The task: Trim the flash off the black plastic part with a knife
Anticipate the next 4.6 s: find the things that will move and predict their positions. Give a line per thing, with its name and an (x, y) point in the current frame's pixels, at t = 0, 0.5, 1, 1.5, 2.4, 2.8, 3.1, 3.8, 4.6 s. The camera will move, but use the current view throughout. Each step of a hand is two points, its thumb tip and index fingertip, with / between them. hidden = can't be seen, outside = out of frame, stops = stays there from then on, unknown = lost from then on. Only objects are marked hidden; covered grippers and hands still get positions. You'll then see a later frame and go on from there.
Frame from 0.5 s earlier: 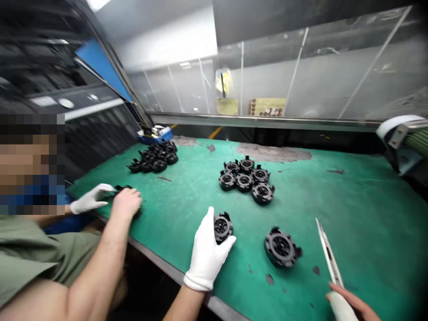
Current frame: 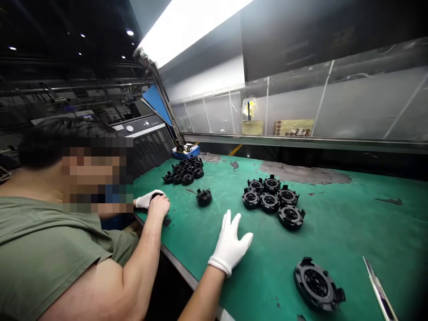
round black plastic part with tabs: (204, 197) (172, 178) stops
round black plastic part with tabs: (316, 286) (316, 286) (309, 291) (298, 305) (288, 277) (295, 289) (306, 318) outside (268, 293)
slim trimming knife: (379, 292) (379, 292) (389, 297) (338, 318) (364, 309) (333, 295) (322, 300) (338, 302) (302, 299)
left hand: (252, 238)/(241, 217) (277, 270)/(267, 234) (312, 311)/(301, 252) outside/(293, 268) (276, 277)/(279, 246) (308, 317)/(287, 256) outside/(304, 280) outside/(308, 284) outside/(262, 258)

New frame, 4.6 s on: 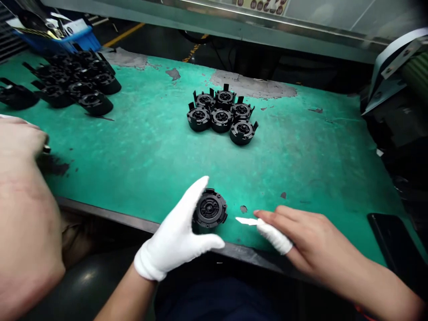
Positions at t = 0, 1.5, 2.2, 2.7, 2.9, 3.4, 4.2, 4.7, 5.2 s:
round black plastic part with tabs: (210, 210) (234, 220) (235, 216) (236, 218) (236, 218) (236, 217) (243, 222) stops
slim trimming knife: (258, 223) (260, 222) (257, 220) (260, 218) (263, 215) (257, 221) (258, 226) (256, 223) (260, 225)
left hand: (223, 240)/(204, 181) (247, 237)/(233, 194) (253, 230)/(236, 195) (254, 231)/(234, 195) (256, 234)/(234, 196) (255, 233)/(234, 195) (260, 245)/(240, 196) (259, 237)/(240, 195) (263, 242)/(238, 195)
right hand: (275, 231)/(256, 216) (282, 236)/(257, 217) (282, 234)/(256, 215) (280, 238)/(261, 212) (280, 232)/(262, 211) (276, 234)/(256, 214) (268, 235)/(255, 223) (273, 233)/(254, 219) (276, 235)/(258, 220)

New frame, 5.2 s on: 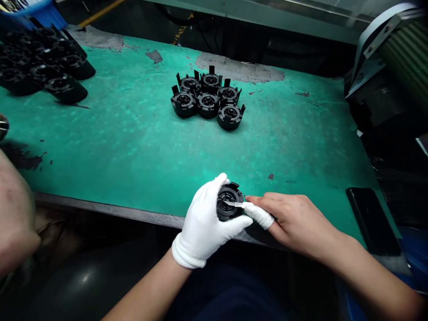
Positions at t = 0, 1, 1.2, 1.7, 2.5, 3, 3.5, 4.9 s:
slim trimming knife: (246, 205) (248, 197) (247, 206) (260, 190) (257, 197) (246, 208) (245, 209) (249, 194)
left hand: (248, 219)/(224, 177) (249, 220)/(223, 177) (249, 220)/(225, 177) (248, 221)/(228, 190) (242, 219)/(228, 211) (246, 214)/(222, 181) stops
right hand: (261, 213)/(245, 201) (263, 206)/(249, 196) (265, 216)/(249, 205) (271, 203)/(259, 201) (269, 207)/(254, 197) (263, 223)/(246, 208) (262, 222)/(244, 209) (267, 197)/(251, 192)

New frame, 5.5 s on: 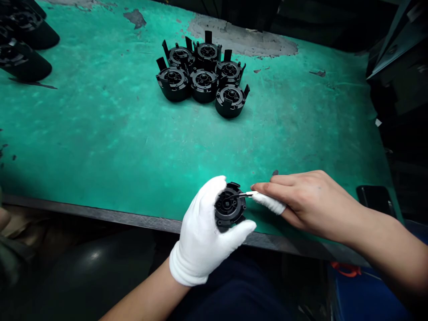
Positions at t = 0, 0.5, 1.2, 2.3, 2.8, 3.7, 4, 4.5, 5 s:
round black plastic part with tabs: (229, 205) (229, 206) (229, 207) (237, 200) stops
slim trimming knife: (249, 193) (255, 202) (255, 211) (262, 213) (256, 212) (263, 199) (267, 199) (264, 205) (255, 214)
left hand: (247, 223)/(224, 183) (248, 223)/(223, 184) (249, 222)/(224, 183) (252, 220)/(231, 180) (252, 220)/(226, 187) (252, 219)/(230, 177) (253, 219)/(231, 178) (254, 219)/(231, 178) (253, 217)/(234, 181)
right hand: (271, 198)/(253, 193) (279, 207)/(260, 205) (264, 230)/(247, 222) (284, 234)/(260, 215) (266, 233)/(245, 213) (284, 215)/(262, 198) (286, 213)/(264, 200) (285, 218)/(262, 208) (275, 232)/(255, 216)

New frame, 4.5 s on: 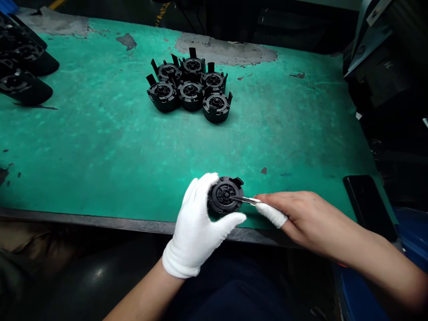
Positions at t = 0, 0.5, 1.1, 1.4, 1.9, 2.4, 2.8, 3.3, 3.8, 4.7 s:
round black plastic part with tabs: (226, 197) (226, 197) (225, 197) (225, 196) (226, 196) (227, 195) (226, 196) (225, 196) (225, 197) (217, 190)
slim trimming knife: (253, 202) (244, 211) (257, 188) (246, 195) (246, 195) (246, 193) (252, 197) (255, 204) (255, 205) (250, 198)
left hand: (242, 215)/(218, 178) (241, 212)/(221, 180) (242, 213)/(222, 183) (240, 212)/(224, 183) (237, 209)/(224, 183) (240, 207)/(225, 187) (244, 210)/(223, 191) (244, 208)/(221, 192) (243, 213)/(226, 200) (229, 212)/(215, 164)
right hand: (272, 211)/(251, 204) (264, 226)/(244, 212) (263, 201)/(251, 185) (258, 205)/(246, 193) (259, 206)/(249, 190) (259, 199)/(247, 186) (263, 206)/(251, 194) (267, 215)/(256, 200) (262, 213)/(252, 203) (265, 204)/(249, 192)

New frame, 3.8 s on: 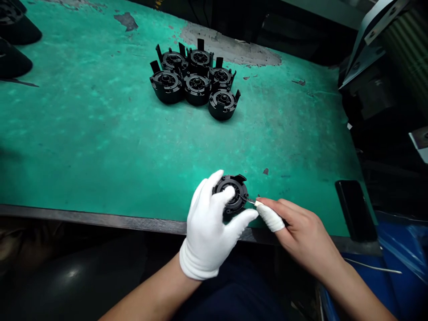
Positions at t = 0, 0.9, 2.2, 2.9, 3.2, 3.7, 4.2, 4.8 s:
round black plastic part with tabs: (231, 195) (224, 188) (224, 192) (224, 193) (225, 193) (224, 193) (226, 193) (205, 206)
slim trimming knife: (259, 204) (254, 197) (250, 206) (242, 212) (243, 206) (243, 208) (243, 208) (247, 206)
left hand: (248, 212)/(233, 199) (235, 211)/(223, 161) (245, 218)/(221, 167) (244, 215)/(223, 169) (243, 214)/(223, 170) (245, 215)/(223, 169) (246, 216)/(226, 169) (223, 245)/(192, 177)
right hand: (266, 213)/(256, 203) (269, 203)/(253, 191) (271, 221)/(250, 206) (265, 229)/(241, 211) (267, 226)/(242, 204) (268, 228)/(242, 204) (269, 223)/(240, 211) (259, 214)/(243, 204)

